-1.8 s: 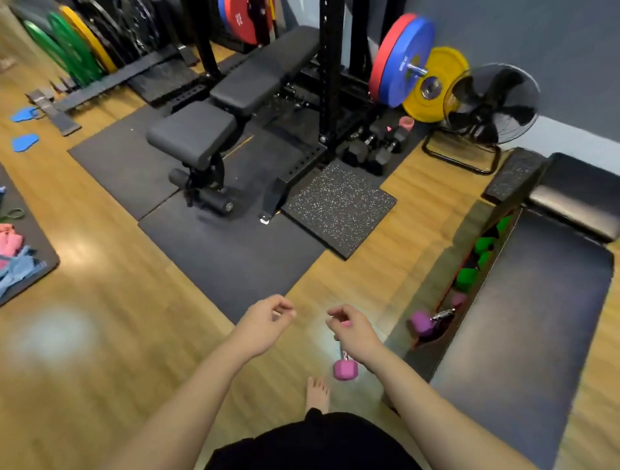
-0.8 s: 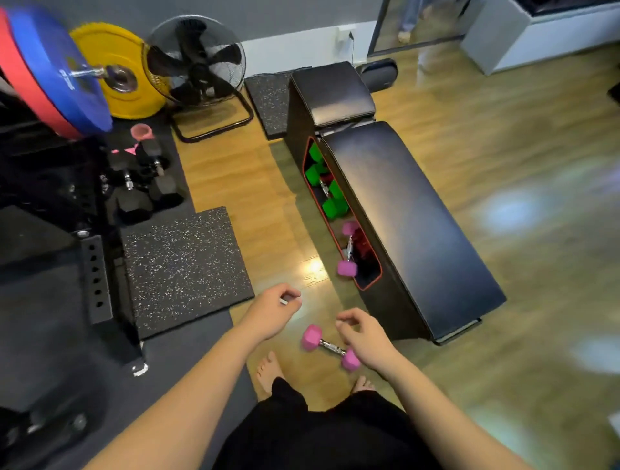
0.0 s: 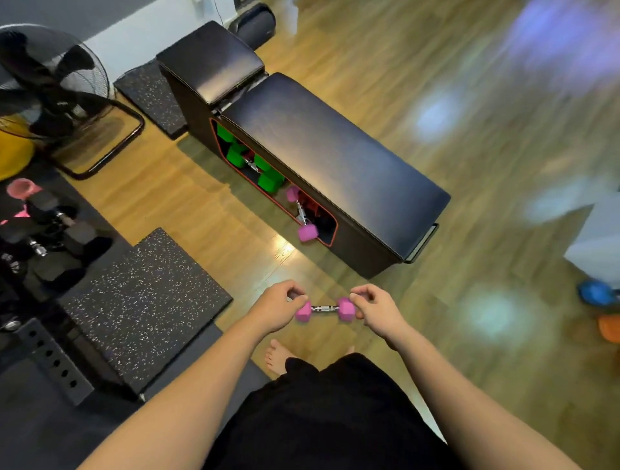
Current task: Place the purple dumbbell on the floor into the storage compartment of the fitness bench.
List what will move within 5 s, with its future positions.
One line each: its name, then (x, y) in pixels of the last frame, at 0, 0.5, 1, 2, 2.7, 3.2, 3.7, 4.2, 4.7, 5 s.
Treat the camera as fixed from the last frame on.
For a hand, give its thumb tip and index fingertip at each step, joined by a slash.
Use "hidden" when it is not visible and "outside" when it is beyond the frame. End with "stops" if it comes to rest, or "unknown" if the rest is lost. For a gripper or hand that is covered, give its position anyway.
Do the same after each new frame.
purple hex dumbbell: (325, 309) (325, 309) (325, 309) (325, 312) (281, 260) (281, 260) (281, 260) (282, 260) (290, 241) (300, 217)
left hand: (306, 297)/(306, 295) (328, 298)/(330, 299) (310, 286)/(308, 286) (311, 312)/(305, 298) (268, 253)/(266, 238) (270, 252)/(265, 236) (271, 253)/(263, 235) (271, 253)/(263, 238) (276, 236)/(269, 218) (283, 213)/(275, 192)
right hand: (352, 295)/(350, 294) (361, 302)/(361, 301) (345, 298)/(347, 295) (337, 306)/(346, 297) (291, 262)/(306, 259) (290, 258)/(305, 261) (292, 258)/(302, 263) (293, 259)/(308, 266) (298, 244)/(316, 247) (306, 224)/(327, 229)

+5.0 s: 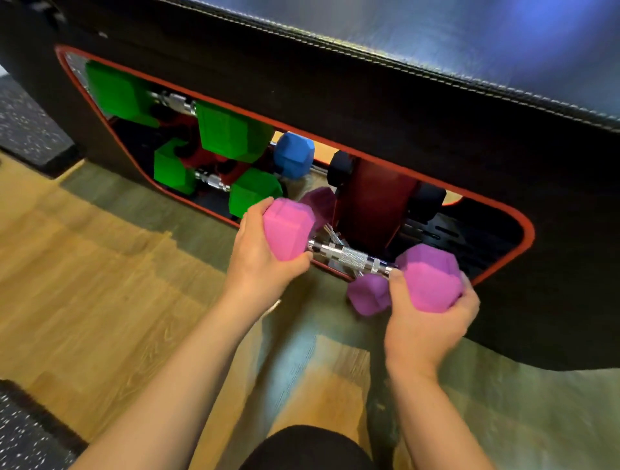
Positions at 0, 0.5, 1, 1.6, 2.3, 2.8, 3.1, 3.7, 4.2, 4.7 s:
purple hex dumbbell: (353, 258) (367, 196) (375, 187) stops
purple hex dumbbell: (344, 249) (344, 249) (344, 249) (344, 249) (344, 249) (344, 249) (343, 251) (349, 248) (358, 238) (357, 240)
left hand: (312, 256)/(275, 203) (330, 191)/(298, 141) (355, 195)/(315, 140) (348, 192)/(316, 138) (348, 192)/(314, 143) (325, 211)/(285, 198) (368, 299)/(348, 274) (388, 289)/(370, 279) (334, 241)/(329, 234) (338, 241)/(309, 196)
right hand: (393, 272)/(459, 270) (413, 207)/(480, 208) (390, 208)/(461, 213) (396, 214)/(464, 212) (400, 214)/(465, 211) (375, 266)/(440, 262) (367, 285)/(388, 286) (391, 265)/(402, 276) (409, 247)/(422, 251) (372, 262)/(417, 244)

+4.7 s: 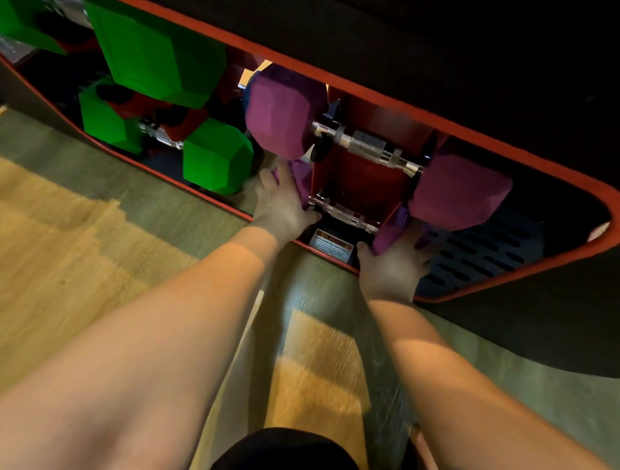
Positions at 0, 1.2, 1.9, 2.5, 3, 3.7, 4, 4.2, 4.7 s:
large green hex dumbbell: (76, 12) (76, 12) (76, 12) (76, 12) (76, 12) (80, 9) (97, 19) stops
left hand: (320, 215)/(285, 157) (317, 215)/(286, 159) (323, 185)/(241, 135) (331, 147)/(262, 76) (169, 125)/(153, 107) (50, 53)/outside (61, 20)/outside (56, 16)/outside (93, 97)/(4, 62)
right hand: (362, 243)/(419, 222) (365, 241)/(419, 220) (374, 223)/(450, 240) (398, 187)/(504, 176) (202, 212)/(236, 205) (93, 36)/(129, 65) (97, 42)/(179, 53) (104, 40)/(157, 55) (140, 134)/(221, 120)

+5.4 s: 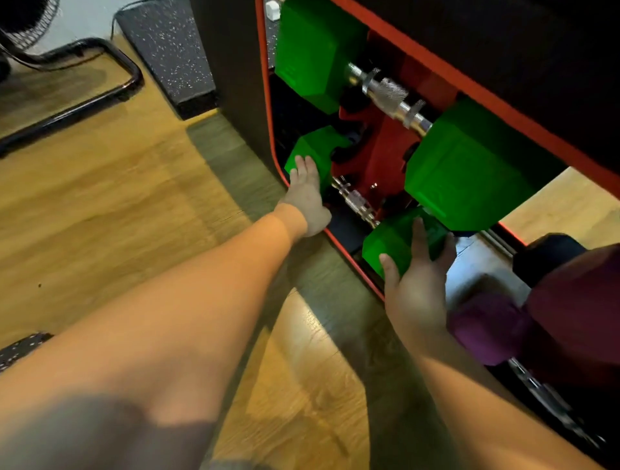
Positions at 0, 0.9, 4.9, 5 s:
left hand: (317, 211)/(304, 158) (317, 206)/(309, 163) outside unknown

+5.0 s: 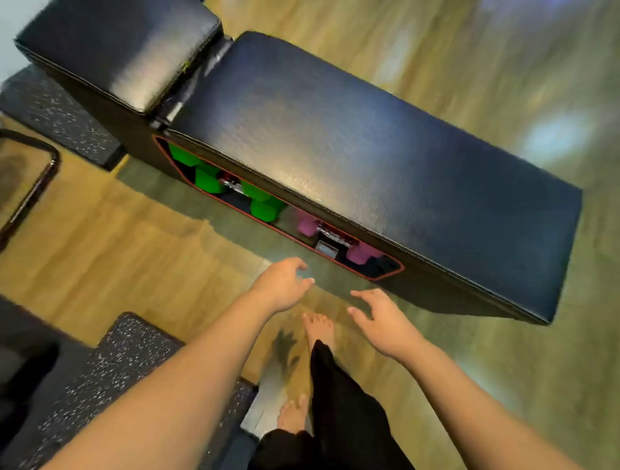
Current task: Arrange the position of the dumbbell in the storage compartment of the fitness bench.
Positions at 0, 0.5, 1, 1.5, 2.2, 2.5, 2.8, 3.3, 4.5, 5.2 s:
right hand: (351, 310)/(353, 293) outside unknown

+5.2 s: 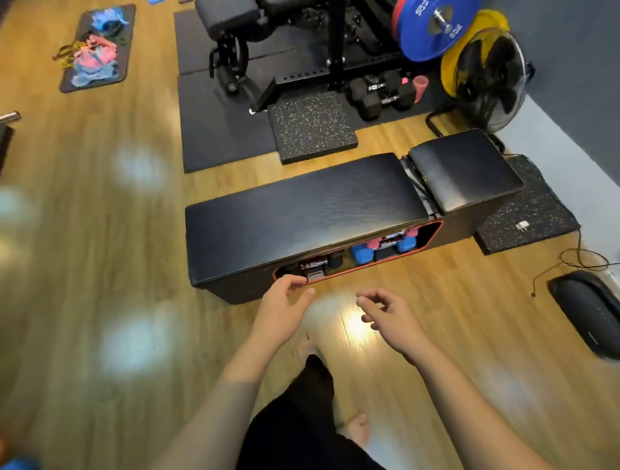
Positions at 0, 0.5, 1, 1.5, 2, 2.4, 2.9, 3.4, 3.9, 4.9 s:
left hand: (312, 290)/(309, 281) (318, 268)/(316, 265) (310, 273)/(286, 273) (306, 260)/(280, 252) (304, 258)/(280, 253) (305, 258)/(282, 258) (307, 260)/(283, 258) (308, 277)/(285, 264) (307, 272)/(288, 262) (345, 277)/(339, 275)
right hand: (360, 298)/(356, 297) (353, 263)/(351, 265) (331, 263)/(349, 245) (320, 253)/(340, 235) (322, 254)/(339, 238) (319, 252)/(336, 249) (319, 255)/(337, 246) (325, 275)/(334, 254) (323, 268)/(335, 253) (357, 269)/(363, 256)

